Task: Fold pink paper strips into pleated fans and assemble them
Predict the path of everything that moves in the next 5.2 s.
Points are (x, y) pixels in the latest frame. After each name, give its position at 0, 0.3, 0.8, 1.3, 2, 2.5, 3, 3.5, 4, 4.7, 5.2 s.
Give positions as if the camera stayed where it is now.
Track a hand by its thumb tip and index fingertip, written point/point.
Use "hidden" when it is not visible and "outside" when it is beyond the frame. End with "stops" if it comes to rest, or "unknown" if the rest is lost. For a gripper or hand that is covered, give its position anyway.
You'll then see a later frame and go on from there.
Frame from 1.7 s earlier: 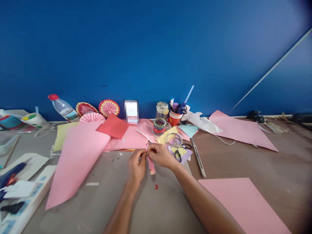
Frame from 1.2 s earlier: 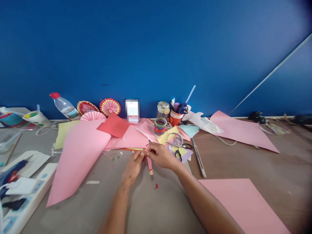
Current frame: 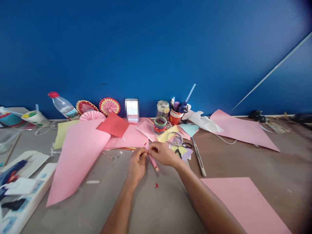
pink pleated paper fan: (151, 158) (147, 157) (150, 156) (152, 158) (156, 152) (153, 153) (153, 157) (149, 150) (150, 153) stops
left hand: (145, 153)/(148, 155) (142, 152)/(146, 153) (145, 151)/(146, 151) (149, 153)/(150, 156) (137, 150)/(140, 153) (152, 153)/(151, 153) (148, 152)/(149, 155) (145, 149)/(143, 153) (145, 150)/(144, 152) (144, 149)/(142, 153) (144, 149)/(142, 154)
right hand: (153, 152)/(152, 155) (152, 152)/(151, 155) (155, 150)/(154, 153) (153, 152)/(153, 154) (158, 147)/(158, 150) (154, 148)/(156, 148) (154, 148)/(156, 150) (156, 143)/(160, 144) (153, 144)/(155, 145) (157, 140)/(158, 146) (156, 139)/(159, 144)

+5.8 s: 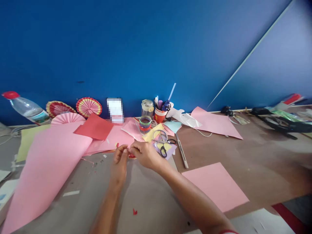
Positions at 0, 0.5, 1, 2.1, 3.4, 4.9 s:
pink pleated paper fan: (130, 153) (134, 153) (137, 152) (131, 151) (134, 152) (130, 149)
black-handled scissors: (164, 146) (164, 146) (164, 146) (164, 146) (162, 151) (145, 162)
left hand: (128, 149)/(127, 147) (128, 152)/(125, 150) (130, 153)/(128, 151) (133, 151)/(132, 153) stops
right hand: (131, 150)/(132, 155) (149, 140)/(148, 144) (135, 150)/(138, 153) (164, 139)/(163, 138) (170, 151)/(164, 147) (156, 164)/(149, 164)

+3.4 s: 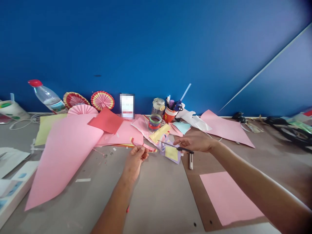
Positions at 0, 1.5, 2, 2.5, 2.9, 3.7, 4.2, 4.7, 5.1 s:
pink pleated paper fan: (145, 147) (141, 144) (143, 147) (144, 147) (148, 140) (156, 145) (156, 145) (156, 145) (154, 148)
black-handled scissors: (179, 148) (162, 157) (162, 154) (164, 155) (168, 150) (173, 138) (171, 137) (172, 138) (177, 140)
left hand: (147, 146)/(145, 150) (144, 148)/(144, 150) (146, 149)/(146, 151) (146, 151)/(146, 153) (146, 151)/(146, 154) (143, 156)/(146, 154) (161, 172)/(165, 175) (157, 162)/(159, 163) (142, 147)/(143, 149)
right hand: (181, 151)/(174, 146) (167, 161)/(158, 161) (169, 160)/(159, 160) (168, 163)/(161, 161) (171, 158)/(162, 154) (174, 143)/(174, 138) (171, 143)/(167, 134) (173, 142)/(169, 138) (157, 146)/(156, 142)

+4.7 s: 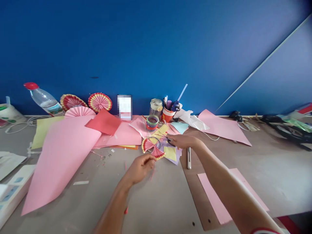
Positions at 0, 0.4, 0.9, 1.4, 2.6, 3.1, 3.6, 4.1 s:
pink pleated paper fan: (154, 148) (152, 149) (146, 138) (157, 130) (141, 144) stops
left hand: (155, 162)/(157, 163) (140, 148)/(141, 150) (141, 147)/(139, 141) (145, 154)/(148, 156) (133, 144)/(128, 139) (130, 143)/(128, 141) (130, 143)/(129, 142) (129, 145)/(130, 145)
right hand: (170, 142)/(167, 139) (155, 146)/(153, 143) (150, 136)/(151, 138) (158, 130)/(159, 130) (144, 145)/(145, 146) (147, 145)/(147, 146) (149, 143)/(149, 143) (149, 143)/(147, 141)

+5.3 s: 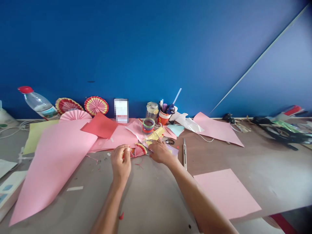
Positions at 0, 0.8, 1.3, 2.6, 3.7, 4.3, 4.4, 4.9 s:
pink pleated paper fan: (137, 151) (140, 151) (141, 152) (142, 166) stops
thin white tape roll: (149, 149) (148, 144) (150, 132) (149, 133) (132, 147) (136, 147) (135, 148) (134, 152)
left hand: (127, 149)/(130, 149) (145, 155)/(137, 142) (140, 152)/(137, 141) (130, 153)/(134, 148) (123, 147)/(123, 147) (127, 148)/(129, 145) (126, 148)/(129, 145) (126, 149)/(127, 146)
right hand: (151, 153)/(149, 151) (155, 142)/(155, 144) (157, 139)/(156, 138) (156, 139)/(155, 138) (142, 151)/(137, 145) (146, 146)/(137, 146) (144, 152)/(137, 151) (142, 157)/(137, 158)

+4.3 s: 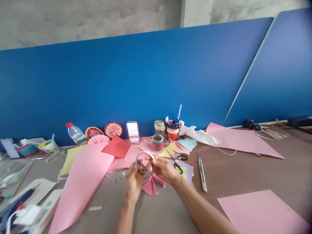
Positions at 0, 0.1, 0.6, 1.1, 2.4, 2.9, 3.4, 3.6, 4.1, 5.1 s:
thin white tape roll: (145, 162) (145, 163) (144, 167) (147, 156) (151, 158) (152, 156) (150, 154) (152, 154) (154, 155) (169, 149)
left hand: (137, 164)/(140, 161) (137, 164)/(139, 162) (137, 165)/(138, 162) (140, 165)/(137, 160) (144, 169)/(144, 157) (142, 167)/(143, 167) (138, 168)/(141, 167) (137, 168)/(140, 167) (130, 170)/(131, 169) (138, 169)/(146, 172)
right hand: (153, 161)/(146, 161) (152, 167)/(146, 167) (151, 172)/(147, 173) (146, 167)/(145, 167) (148, 166)/(148, 170) (150, 168)/(148, 167) (152, 165)/(148, 164) (153, 163)/(152, 166) (163, 157)/(165, 161) (154, 164)/(147, 156)

